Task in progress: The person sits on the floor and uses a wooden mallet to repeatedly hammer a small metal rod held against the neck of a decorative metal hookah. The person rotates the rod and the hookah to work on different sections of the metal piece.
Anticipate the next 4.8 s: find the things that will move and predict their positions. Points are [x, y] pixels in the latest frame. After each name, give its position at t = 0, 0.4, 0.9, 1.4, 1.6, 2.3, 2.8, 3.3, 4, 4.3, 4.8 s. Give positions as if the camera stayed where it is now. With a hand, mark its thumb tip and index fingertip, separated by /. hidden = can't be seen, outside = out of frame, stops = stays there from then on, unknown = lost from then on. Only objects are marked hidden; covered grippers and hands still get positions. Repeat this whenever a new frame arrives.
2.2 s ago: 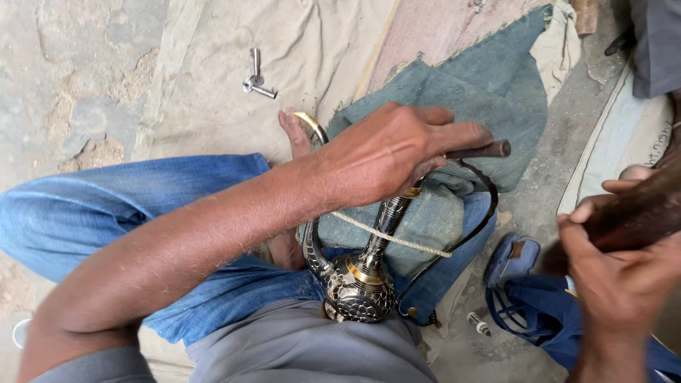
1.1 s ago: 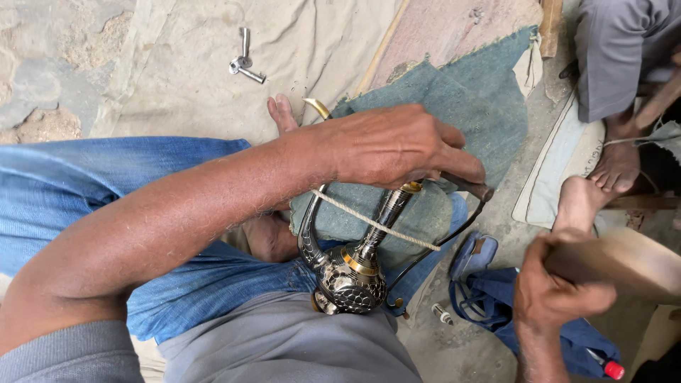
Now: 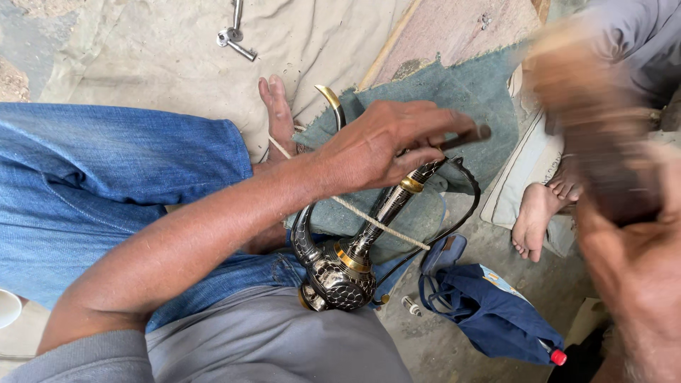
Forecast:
wooden mallet stick: [596, 133] [554, 120] [592, 123] [639, 222] [605, 210] [429, 272] [357, 281] [359, 251] [560, 329] [567, 283] [593, 234]
small metal chisel rod: [462, 139] [437, 117] [450, 128] [460, 152] [462, 161] [281, 170] [276, 221] [289, 231] [504, 183] [502, 187] [494, 189]
engraved metal hookah vessel with spout and handle: [352, 255] [352, 255] [352, 255] [352, 255] [352, 255] [352, 255] [355, 256] [358, 254] [377, 266] stops
left hand: [446, 157]/[470, 121] [432, 148]/[435, 103] [438, 154]/[452, 107] [444, 172]/[477, 136] [445, 178]/[482, 146] [281, 193]/[277, 163] [289, 235]/[287, 209] [300, 255]/[297, 235] [483, 196]/[522, 173] [477, 194]/[519, 174] [473, 195]/[505, 177]
right hand: [590, 219]/[600, 179] [630, 173]/[634, 122] [596, 214]/[597, 183] [574, 227]/[586, 225] [569, 233]/[576, 231] [390, 281]/[401, 277] [344, 288]/[359, 278] [349, 270]/[359, 263] [493, 337]/[529, 296] [492, 288]/[520, 281] [560, 272]/[609, 243]

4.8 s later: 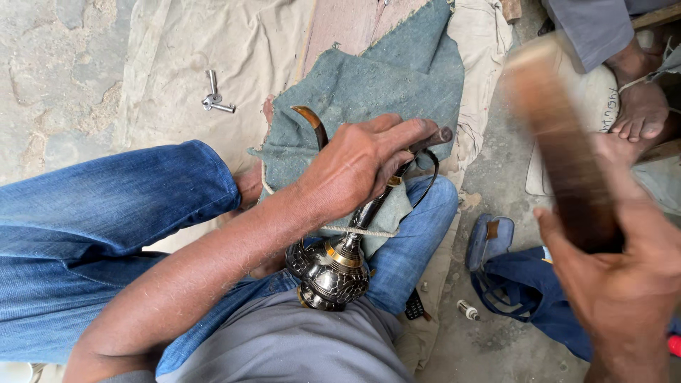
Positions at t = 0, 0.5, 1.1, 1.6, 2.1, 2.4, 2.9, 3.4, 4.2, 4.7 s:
wooden mallet stick: [564, 154] [575, 110] [631, 96] [528, 179] [458, 258] [472, 248] [473, 247] [476, 271] [577, 241] [637, 180]
small metal chisel rod: [429, 141] [410, 129] [388, 127] [420, 113] [462, 161] [475, 173] [478, 182] [466, 194] [463, 144] [435, 120]
left hand: [412, 155]/[433, 126] [404, 154]/[408, 117] [393, 154]/[382, 116] [414, 146]/[422, 97] [438, 139]/[473, 151] [469, 154]/[484, 156] [472, 165]/[466, 162] [471, 183]/[474, 182] [430, 127]/[483, 117] [420, 142]/[433, 103]
right hand: [547, 213]/[583, 158] [538, 172]/[558, 130] [550, 156]/[561, 137] [480, 212]/[497, 197] [423, 264]/[441, 247] [427, 263]/[446, 248] [428, 265]/[445, 253] [417, 267]/[434, 263] [522, 229]/[582, 200] [570, 187]/[588, 171]

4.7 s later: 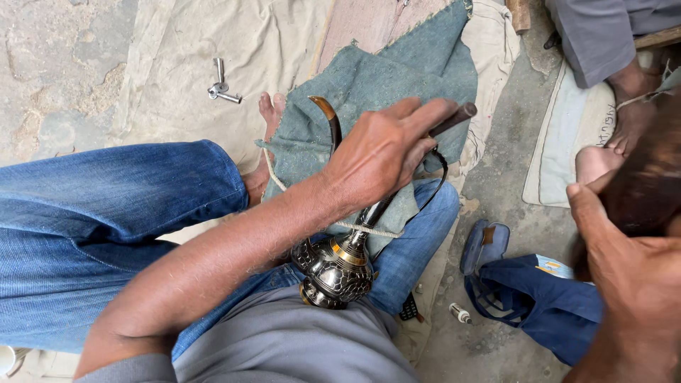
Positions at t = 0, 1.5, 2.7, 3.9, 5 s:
wooden mallet stick: [644, 191] [579, 62] [571, 224] [585, 165] [550, 95]
small metal chisel rod: [451, 120] [394, 108] [471, 150] [451, 128] [411, 100]
left hand: [433, 142]/[451, 103] [410, 134]/[387, 99] [452, 162]/[498, 131] [432, 146]/[462, 113] [423, 121]/[407, 84]
right hand: [578, 194]/[596, 180] [576, 140]/[598, 91] [495, 260]/[522, 241] [557, 214]/[611, 182] [589, 152]/[588, 119]

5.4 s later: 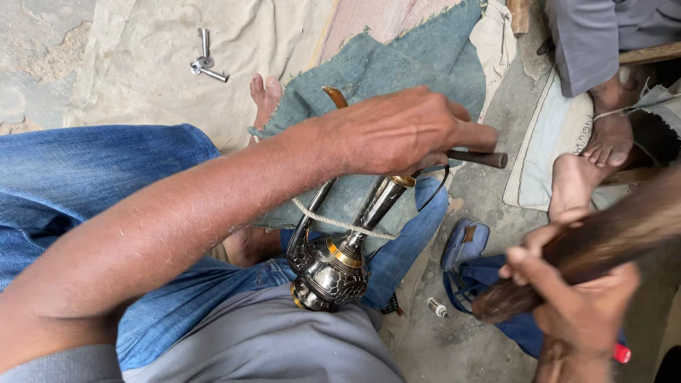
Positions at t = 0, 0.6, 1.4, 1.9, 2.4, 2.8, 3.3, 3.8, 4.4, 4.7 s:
wooden mallet stick: [585, 247] [577, 258] [530, 273] [512, 272] [549, 217] [661, 212] [639, 116] [620, 181] [603, 241] [565, 229]
small metal chisel rod: [476, 157] [486, 170] [470, 189] [500, 171] [461, 134] [454, 135] [448, 126] [426, 110] [469, 140] [471, 169]
left hand: [464, 163]/[497, 139] [465, 152]/[519, 154] [463, 169]/[485, 180] [491, 149]/[544, 167] [447, 151]/[486, 111] [445, 151]/[479, 115] [448, 140]/[471, 95] [429, 134]/[418, 97] [449, 152]/[488, 121] [445, 165]/[503, 159]
right hand: [524, 250]/[562, 220] [488, 259]/[514, 250] [472, 267]/[491, 270] [451, 260]/[470, 262] [495, 256]/[531, 233] [577, 244]/[632, 226] [576, 209]/[589, 173] [625, 172]/[635, 158] [516, 260]/[542, 247] [510, 270]/[537, 260]

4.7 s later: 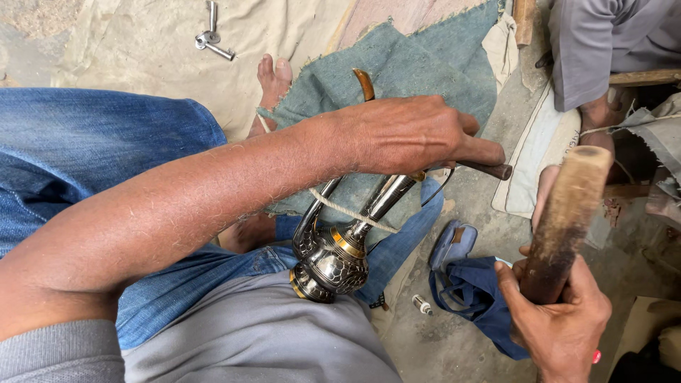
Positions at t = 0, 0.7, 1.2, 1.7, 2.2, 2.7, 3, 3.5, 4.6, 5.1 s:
wooden mallet stick: [559, 234] [521, 243] [591, 239] [645, 189] [622, 243] [619, 271] [536, 211] [469, 232] hidden hidden
small metal chisel rod: [484, 167] [476, 184] [482, 143] [479, 143] [483, 155] [481, 157] [473, 163] [409, 106] [280, 124] [285, 135]
engraved metal hookah vessel with spout and handle: [347, 242] [347, 242] [347, 242] [347, 242] [347, 242] [347, 242] [347, 242] [347, 242] [304, 212] [293, 218]
left hand: [458, 161]/[516, 160] [464, 164]/[508, 181] [477, 155]/[523, 121] [465, 160]/[514, 120] [459, 150]/[523, 135] [442, 157]/[518, 147] [445, 155]/[494, 152] [394, 143]/[412, 103] [305, 101]/[300, 80] [309, 116]/[303, 97]
right hand: [504, 270]/[529, 262] [487, 260]/[505, 261] [511, 256]/[539, 248] [592, 235]/[622, 221] [560, 238]/[597, 233] [562, 249]/[608, 235] [555, 248]/[573, 241] [431, 245]/[452, 226] [321, 250]/[313, 260] [313, 261]/[318, 281]

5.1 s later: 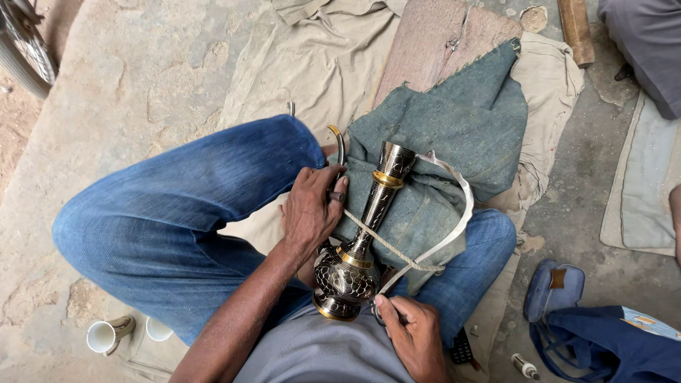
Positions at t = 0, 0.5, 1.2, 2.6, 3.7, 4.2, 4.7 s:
wooden mallet stick: hidden hidden [525, 249] [603, 339] [520, 244] [475, 230] [492, 204]
small metal chisel rod: [336, 187] [357, 155] [437, 136] [347, 74] [448, 169] [449, 178] [442, 161]
left hand: [352, 170]/[348, 157] [344, 175]/[365, 147] [429, 159]/[455, 121] [348, 108]/[335, 67] [422, 176]/[465, 158] [419, 169]/[465, 161] [419, 168]/[449, 151]
right hand: [379, 299]/[388, 320] [463, 241]/[473, 227] [552, 216]/[592, 196] [531, 309]/[546, 305] [467, 274]/[486, 264] [465, 272]/[486, 264] [486, 254]/[508, 248]

